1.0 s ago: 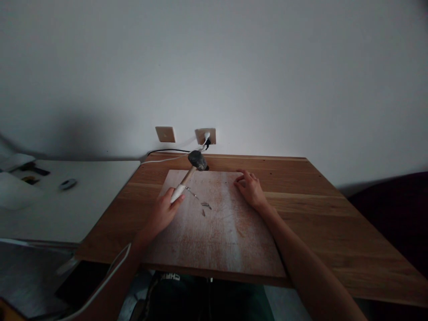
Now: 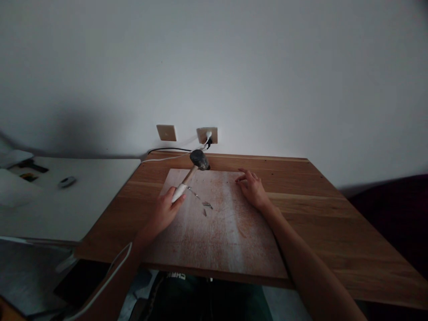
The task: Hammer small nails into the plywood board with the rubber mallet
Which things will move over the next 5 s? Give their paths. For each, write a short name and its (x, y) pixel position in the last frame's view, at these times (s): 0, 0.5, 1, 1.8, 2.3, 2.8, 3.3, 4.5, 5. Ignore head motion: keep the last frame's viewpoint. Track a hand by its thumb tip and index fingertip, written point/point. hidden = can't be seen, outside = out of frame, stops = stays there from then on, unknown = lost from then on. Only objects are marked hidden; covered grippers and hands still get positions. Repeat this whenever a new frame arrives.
rubber mallet with dark head and white grip: (189, 175) (190, 175) (191, 175) (191, 175) (192, 176) (192, 176) (192, 177) (204, 175) (225, 177)
left hand: (183, 196)/(178, 201) (183, 196)/(179, 200) (184, 196)/(179, 201) (184, 196)/(180, 200) (184, 197)/(181, 199) (184, 197)/(179, 201) (186, 197)/(180, 201) (198, 196)/(191, 200) (216, 195)/(209, 198)
right hand: (240, 182)/(237, 170) (239, 182)/(236, 171) (238, 182)/(236, 170) (239, 182)/(237, 170) (238, 182)/(236, 171) (239, 182)/(235, 172) (239, 182)/(236, 170) (239, 184)/(237, 170) (245, 185)/(244, 165)

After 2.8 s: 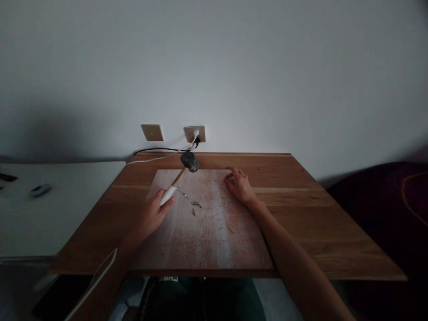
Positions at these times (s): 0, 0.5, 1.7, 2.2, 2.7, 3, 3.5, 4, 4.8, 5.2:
rubber mallet with dark head and white grip: (179, 177) (179, 178) (191, 175) (212, 176) (214, 179) (213, 174) (203, 176) (202, 176) (205, 179) (208, 182)
left hand: (171, 199)/(167, 203) (173, 198)/(167, 203) (185, 197)/(179, 201) (203, 194)/(197, 198) (203, 195)/(197, 198) (204, 192)/(198, 195) (198, 198)/(193, 201) (197, 197)/(192, 200) (200, 199)/(194, 203) (200, 200)/(195, 203)
right hand: (226, 180)/(223, 170) (226, 180)/(224, 168) (227, 182)/(224, 168) (233, 183)/(231, 163) (234, 183)/(231, 163) (233, 183)/(230, 163) (227, 180)/(226, 166) stops

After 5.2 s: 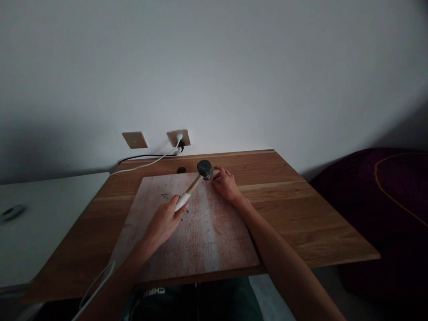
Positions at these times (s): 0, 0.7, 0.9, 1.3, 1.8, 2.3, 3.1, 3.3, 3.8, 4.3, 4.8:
rubber mallet with dark head and white grip: (193, 185) (197, 179) (198, 183) (190, 183) (192, 185) (192, 185) (197, 180) (198, 182) (184, 185) (184, 186) (195, 184)

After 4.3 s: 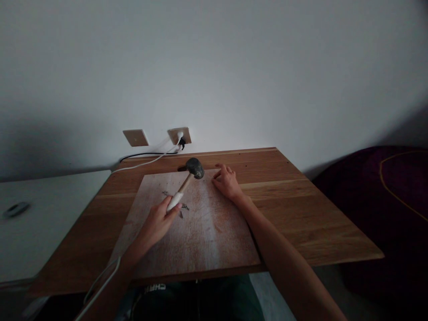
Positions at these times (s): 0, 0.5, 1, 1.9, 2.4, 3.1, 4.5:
rubber mallet with dark head and white grip: (185, 184) (195, 181) (199, 179) (186, 186) (186, 185) (198, 179) (152, 180)
left hand: (181, 205)/(176, 210) (190, 203)/(185, 208) (192, 197)/(185, 203) (180, 206)/(176, 212) (180, 207)/(176, 212) (191, 197)/(184, 204) (153, 203)/(153, 209)

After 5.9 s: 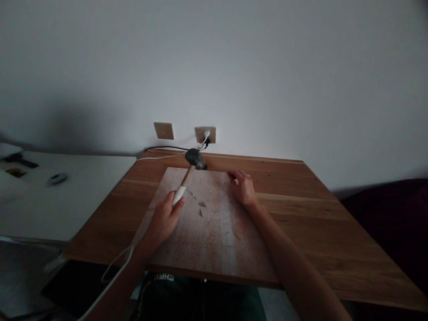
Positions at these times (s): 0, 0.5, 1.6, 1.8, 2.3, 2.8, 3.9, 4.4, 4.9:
rubber mallet with dark head and white grip: (187, 177) (186, 175) (188, 176) (188, 176) (188, 176) (189, 176) (190, 176) (191, 176) (211, 178)
left hand: (183, 199)/(181, 202) (183, 198)/(179, 203) (183, 198)/(179, 204) (183, 199)/(180, 204) (184, 199)/(181, 204) (184, 199)/(182, 203) (185, 199)/(182, 203) (186, 199)/(183, 204) (200, 196)/(196, 199)
right hand: (231, 178)/(225, 175) (228, 178)/(222, 175) (227, 182)/(223, 181) (226, 182)/(222, 181) (226, 182)/(223, 177) (225, 182)/(223, 177) (226, 182)/(223, 175) (226, 182)/(224, 174) (221, 183)/(232, 160)

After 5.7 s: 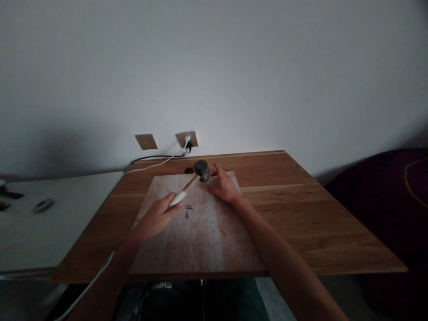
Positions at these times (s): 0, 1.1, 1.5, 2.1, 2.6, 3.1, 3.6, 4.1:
rubber mallet with dark head and white grip: (191, 184) (184, 191) (187, 190) (197, 187) (194, 185) (181, 187) (182, 188) (194, 184)
left hand: (182, 203)/(179, 207) (177, 212)/(176, 215) (178, 213)/(177, 215) (188, 205)/(186, 209) (186, 206)/(184, 208) (176, 210)/(175, 213) (175, 210)/(176, 212) (186, 205)/(184, 208)
right hand: (209, 186)/(212, 162) (211, 183)/(208, 167) (211, 182)/(208, 169) (206, 186)/(212, 162) (208, 185)/(211, 164) (211, 183)/(208, 171) (211, 182)/(210, 169) (208, 184)/(211, 166)

